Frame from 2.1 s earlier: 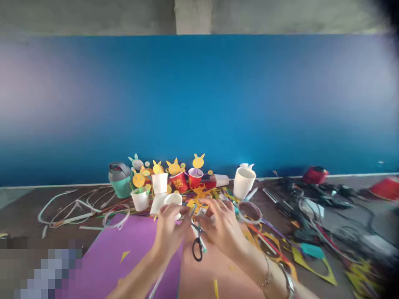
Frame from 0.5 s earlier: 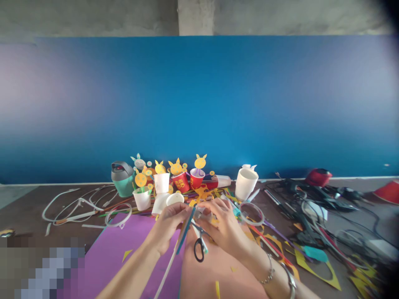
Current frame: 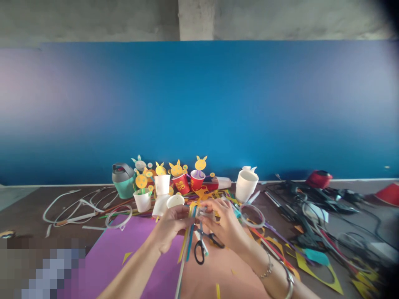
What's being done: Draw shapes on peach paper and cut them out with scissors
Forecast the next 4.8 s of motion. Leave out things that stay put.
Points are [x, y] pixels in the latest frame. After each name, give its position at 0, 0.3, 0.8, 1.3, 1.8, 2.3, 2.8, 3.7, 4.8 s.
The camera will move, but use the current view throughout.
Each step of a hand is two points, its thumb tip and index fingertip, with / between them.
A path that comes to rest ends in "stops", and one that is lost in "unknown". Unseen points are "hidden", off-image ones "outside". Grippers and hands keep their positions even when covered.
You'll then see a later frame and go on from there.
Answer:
bundle of blue, yellow and white straws: [190, 233] [189, 232] [189, 233] [191, 219] [188, 221] [187, 220] [187, 222] [185, 225] [197, 242]
black-handled scissors: [203, 240] [203, 240] [203, 240] [202, 245] [213, 230] [217, 220] [210, 226] hidden [212, 210]
clear tape roll: [199, 218] [201, 217] [202, 218] [197, 229] [194, 231] [196, 229] [193, 234] [158, 269] [158, 269]
left hand: [198, 219]/[195, 215] [198, 217]/[195, 216] [197, 216]/[194, 219] [197, 221]/[196, 223] [193, 221]/[196, 220] [193, 219]/[198, 219] [193, 224]/[199, 223] [194, 213]/[191, 210] [210, 236]/[206, 232]
right hand: [202, 217]/[201, 207] [205, 215]/[201, 205] [205, 215]/[201, 206] [207, 248]/[211, 246] [223, 233]/[218, 234] [226, 226]/[219, 218] [220, 232]/[211, 225] unknown

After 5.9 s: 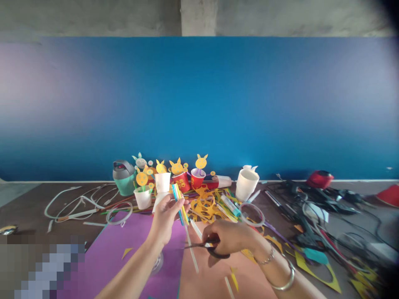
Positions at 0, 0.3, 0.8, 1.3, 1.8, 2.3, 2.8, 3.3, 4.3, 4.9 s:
bundle of blue, yellow and white straws: [180, 206] [183, 207] [176, 202] [188, 211] [193, 215] [195, 228] [199, 231] [203, 229] [208, 227] [203, 223]
black-handled scissors: [207, 245] [208, 247] [215, 227] [216, 229] [217, 231] [219, 234] stops
left hand: [184, 198]/[182, 198] [188, 201]/[185, 199] [176, 194]/[175, 193] [191, 204]/[187, 204] [197, 208]/[194, 215] [204, 228]/[201, 231] [206, 227]/[202, 233] [202, 225]/[207, 223] [204, 227]/[206, 233] [201, 213]/[204, 219]
right hand: [212, 264]/[207, 249] [210, 267]/[208, 252] [217, 243]/[214, 226] unknown

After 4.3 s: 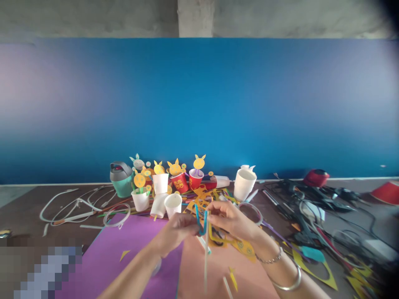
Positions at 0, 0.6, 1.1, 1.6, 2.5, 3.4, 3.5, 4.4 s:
bundle of blue, yellow and white straws: [205, 228] [200, 224] [195, 220] [202, 225] [194, 227] [207, 209] [212, 200] [218, 202]
white paper cup: [173, 205] [173, 205] [173, 205] [173, 205] [173, 205] [173, 205] [172, 204] [198, 219]
left hand: [201, 227]/[203, 234] [198, 214]/[201, 219] [195, 211]/[196, 215] [205, 229]/[202, 234] [202, 245]/[201, 249] [190, 212]/[188, 201] [183, 205]/[169, 185] [195, 231]/[187, 193]
right hand: [207, 217]/[206, 219] [208, 203]/[206, 206] [203, 218]/[199, 218] unknown

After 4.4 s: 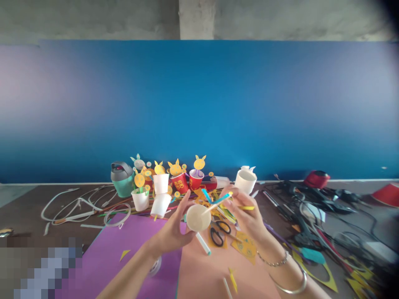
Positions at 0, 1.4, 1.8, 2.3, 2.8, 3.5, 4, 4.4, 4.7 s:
bundle of blue, yellow and white straws: [218, 202] [211, 214] [204, 222] [202, 199] [209, 203] [207, 212] [208, 222] [213, 228] [216, 226]
white paper cup: [198, 218] [202, 227] [200, 227] [201, 214] [204, 222] [204, 226] [205, 230] [208, 233] [210, 236]
left hand: [195, 231]/[187, 193] [200, 240]/[195, 197] [200, 238]/[196, 196] [204, 229]/[203, 204] [205, 235]/[207, 210] [207, 239]/[208, 213] [210, 244]/[209, 216] [212, 248]/[213, 222] [214, 253]/[217, 227]
right hand: [226, 200]/[224, 201] [214, 213]/[209, 215] [207, 223]/[204, 222] [220, 195]/[217, 184] [210, 209]/[209, 216] [209, 216]/[210, 221] [212, 225]/[213, 231] [217, 230]/[218, 238] [220, 233]/[221, 242]

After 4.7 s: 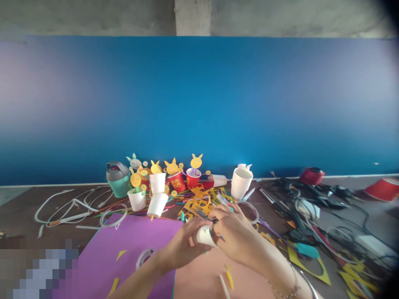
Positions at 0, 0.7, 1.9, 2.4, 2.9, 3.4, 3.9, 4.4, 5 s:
bundle of blue, yellow and white straws: [212, 224] [210, 223] [208, 227] [211, 230] [216, 243] [211, 232] [198, 208] [201, 205] [198, 203]
white paper cup: [206, 235] [202, 231] [204, 234] [204, 236] [210, 245] [204, 239] [192, 209] [195, 215] [192, 213]
left hand: [210, 251]/[213, 226] [206, 246]/[207, 219] [205, 251]/[206, 223] [208, 257]/[209, 224] [211, 280]/[218, 236] [205, 269]/[211, 223] [191, 219]/[185, 201] [192, 224]/[190, 204] [194, 223]/[187, 204]
right hand: [215, 232]/[216, 240] [212, 229]/[212, 237] [213, 228]/[207, 227] [204, 222]/[202, 227] [199, 216]/[198, 219] [202, 205]/[200, 208] [207, 223]/[209, 226] [208, 217]/[206, 222] [202, 219]/[199, 222]

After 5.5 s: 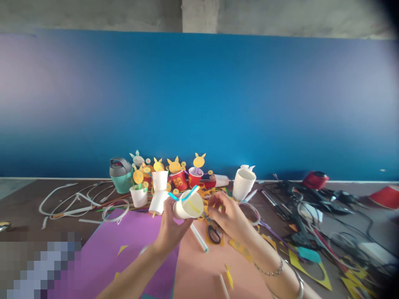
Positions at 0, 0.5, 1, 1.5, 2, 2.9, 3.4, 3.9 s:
bundle of blue, yellow and white straws: [190, 197] [189, 202] [192, 199] [187, 200] [195, 202] [195, 213] [195, 214] [197, 208]
white paper cup: [188, 206] [191, 211] [192, 208] [188, 211] [194, 217] [195, 234] [197, 234] [201, 221]
left hand: [193, 215]/[180, 198] [198, 217]/[189, 200] [199, 218]/[194, 202] [202, 221]/[197, 214] [201, 225]/[201, 224] [182, 206]/[186, 212] [188, 212]/[191, 216] [205, 230]/[204, 203]
right hand: [208, 211]/[205, 208] [206, 222]/[207, 226] [208, 213]/[204, 216] [209, 203]/[209, 201] [209, 206]/[210, 212] [207, 206]/[208, 215] [205, 211]/[205, 221] [204, 201]/[203, 199]

